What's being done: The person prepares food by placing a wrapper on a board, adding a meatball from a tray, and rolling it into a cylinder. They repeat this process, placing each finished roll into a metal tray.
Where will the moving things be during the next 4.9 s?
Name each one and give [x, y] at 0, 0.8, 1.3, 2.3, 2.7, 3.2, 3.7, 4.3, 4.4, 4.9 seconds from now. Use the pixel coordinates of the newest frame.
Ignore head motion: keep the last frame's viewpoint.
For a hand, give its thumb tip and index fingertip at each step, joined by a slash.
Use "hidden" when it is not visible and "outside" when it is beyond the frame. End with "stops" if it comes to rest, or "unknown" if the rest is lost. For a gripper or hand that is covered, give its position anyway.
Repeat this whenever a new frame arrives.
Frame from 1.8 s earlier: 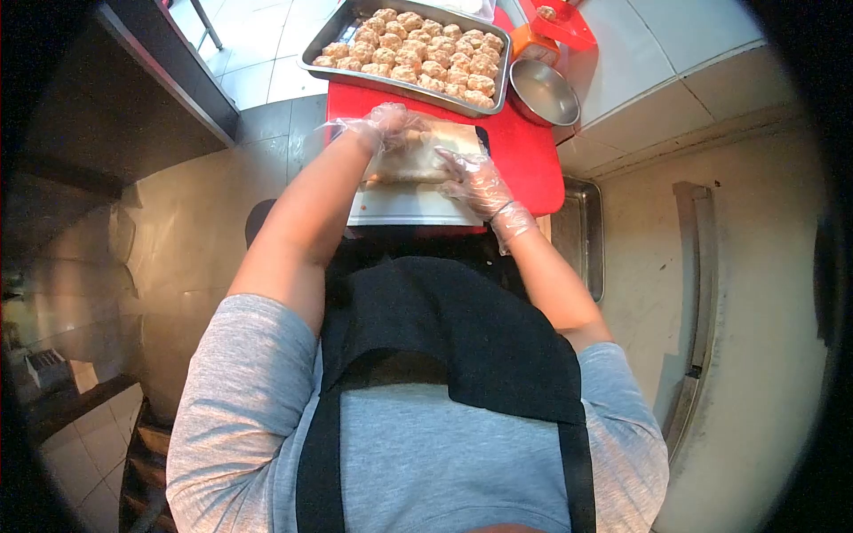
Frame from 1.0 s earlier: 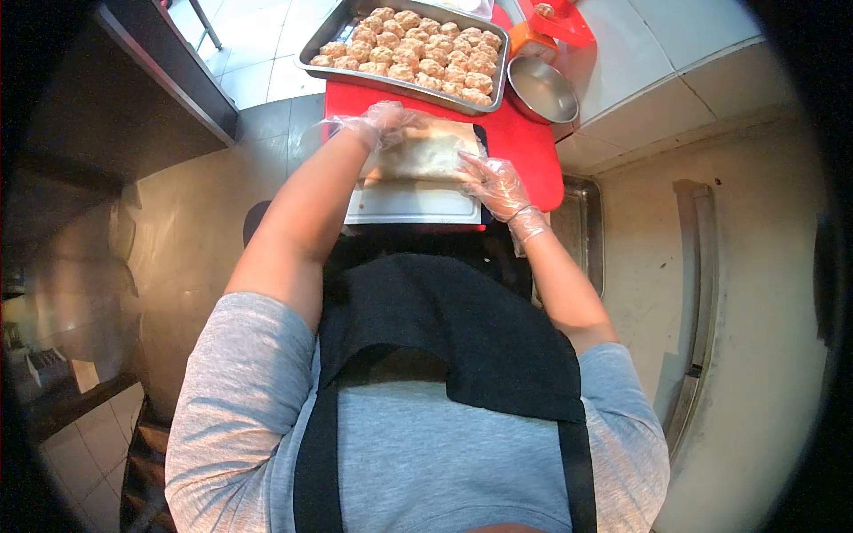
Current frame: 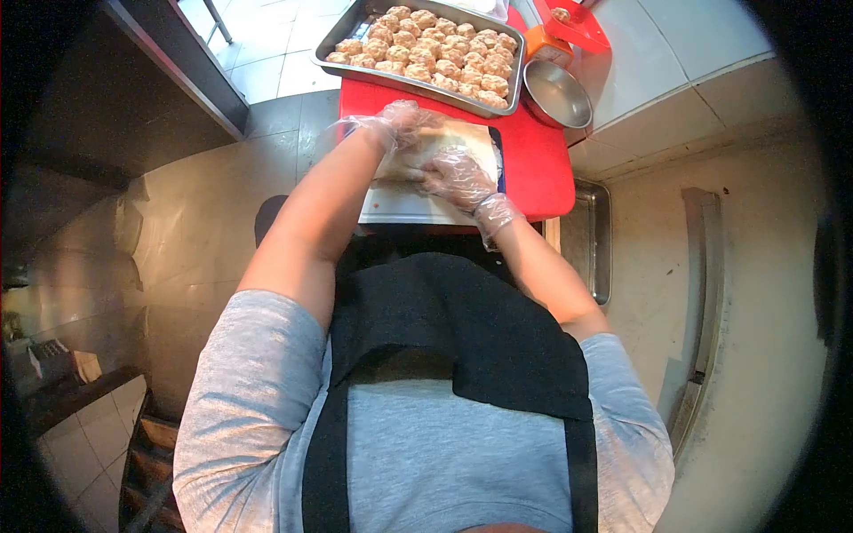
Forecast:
left hand: [414, 140]/[438, 124] [414, 139]/[437, 121] [424, 183]/[421, 170] [382, 187]/[386, 174] [376, 186]/[370, 182] [396, 181]/[403, 162] [411, 176]/[419, 161] [410, 154]/[414, 148] [413, 152]/[416, 144] [395, 152]/[414, 142]
right hand: [422, 187]/[422, 172] [375, 166]/[371, 157] [434, 182]/[437, 177] [459, 189]/[462, 175] [469, 186]/[468, 175] [426, 179]/[419, 163] [435, 168]/[428, 157] [437, 163]/[428, 148] [436, 158]/[427, 143] [447, 156]/[438, 141]

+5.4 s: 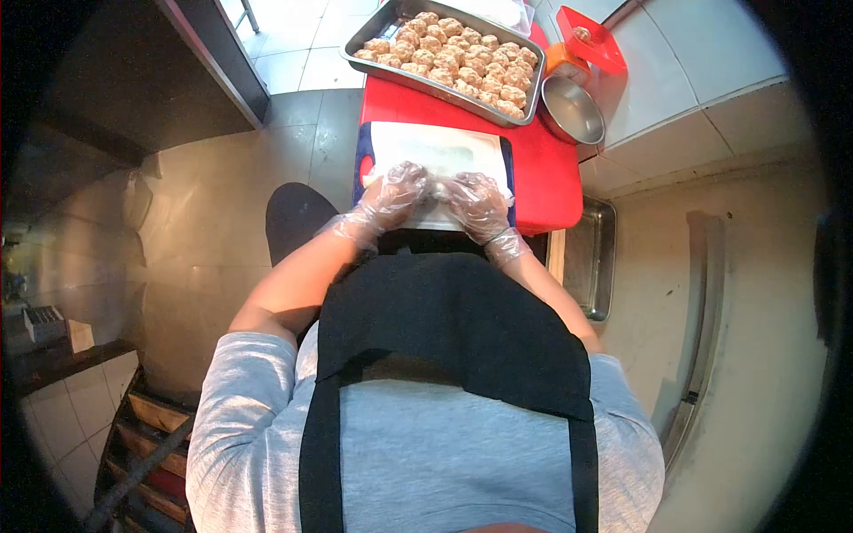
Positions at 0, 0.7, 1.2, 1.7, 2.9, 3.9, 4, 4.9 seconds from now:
filled spring roll wrapper: [435, 184] [435, 182] [437, 173] [446, 169] [430, 165] [429, 168] [431, 168] [428, 152]
left hand: [416, 198]/[430, 181] [410, 200]/[427, 187] [420, 181]/[432, 173] [442, 245]/[443, 174] [435, 231]/[448, 181] [439, 227]/[445, 183] [436, 213]/[445, 170] [408, 162]/[411, 147]
right hand: [446, 201]/[445, 182] [450, 209]/[448, 190] [456, 194]/[451, 179] [560, 95]/[580, 73] [460, 165]/[441, 144] [477, 188]/[489, 159] [486, 190]/[496, 164] [444, 170]/[441, 155]

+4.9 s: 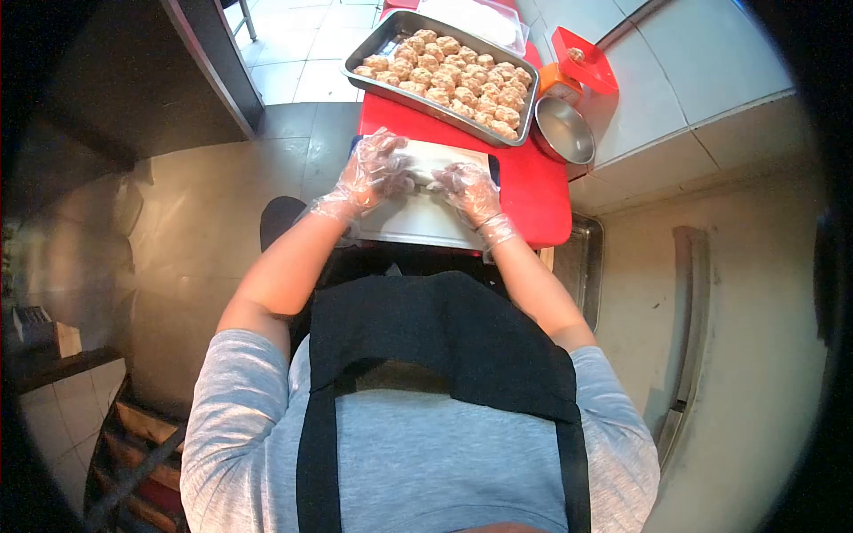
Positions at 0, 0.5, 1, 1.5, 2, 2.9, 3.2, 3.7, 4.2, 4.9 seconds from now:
filled spring roll wrapper: [424, 172] [428, 165] [438, 152] [466, 164] [457, 159] [458, 200] [447, 200] [449, 203] [457, 202] [476, 193]
left hand: [405, 181]/[408, 166] [411, 165]/[410, 152] [447, 177]/[452, 143] [489, 101]/[475, 116] [512, 130]/[495, 131] [486, 182]/[492, 151] [464, 172]/[476, 157] [498, 172]/[484, 153] [491, 179]/[489, 176] [496, 230]/[476, 212]
right hand: [439, 190]/[437, 175] [444, 177]/[442, 163] [470, 177]/[479, 163] [463, 220]/[436, 213] [419, 186]/[424, 175] [480, 168]/[480, 150] [478, 144]/[484, 133] [478, 162]/[484, 152] [482, 176]/[473, 152] [474, 151]/[450, 143]

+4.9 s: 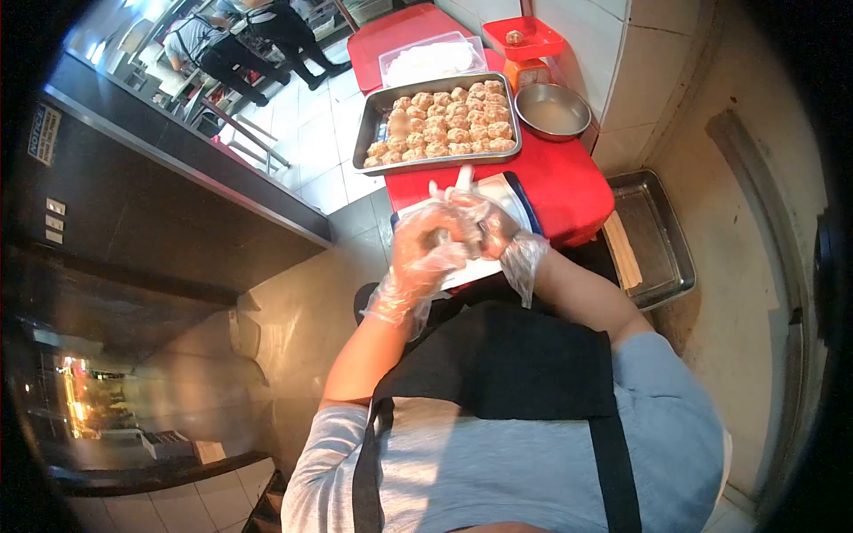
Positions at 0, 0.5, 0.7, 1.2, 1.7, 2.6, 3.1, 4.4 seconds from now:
filled spring roll wrapper: [460, 220] [453, 218] [455, 217] [440, 225] [439, 225] [443, 224] stops
left hand: [462, 244]/[450, 238] [474, 211]/[465, 212] [475, 208]/[473, 208] [469, 221]/[470, 206] [473, 228]/[473, 208] [470, 201]/[465, 193] [478, 215]/[471, 206] [469, 211]/[470, 207]
right hand: [453, 186]/[435, 190] [476, 250]/[453, 207] [454, 214]/[442, 173] [433, 247]/[426, 215] [442, 242]/[434, 217] [439, 259]/[435, 205] [471, 209]/[453, 193] [482, 176]/[447, 164]

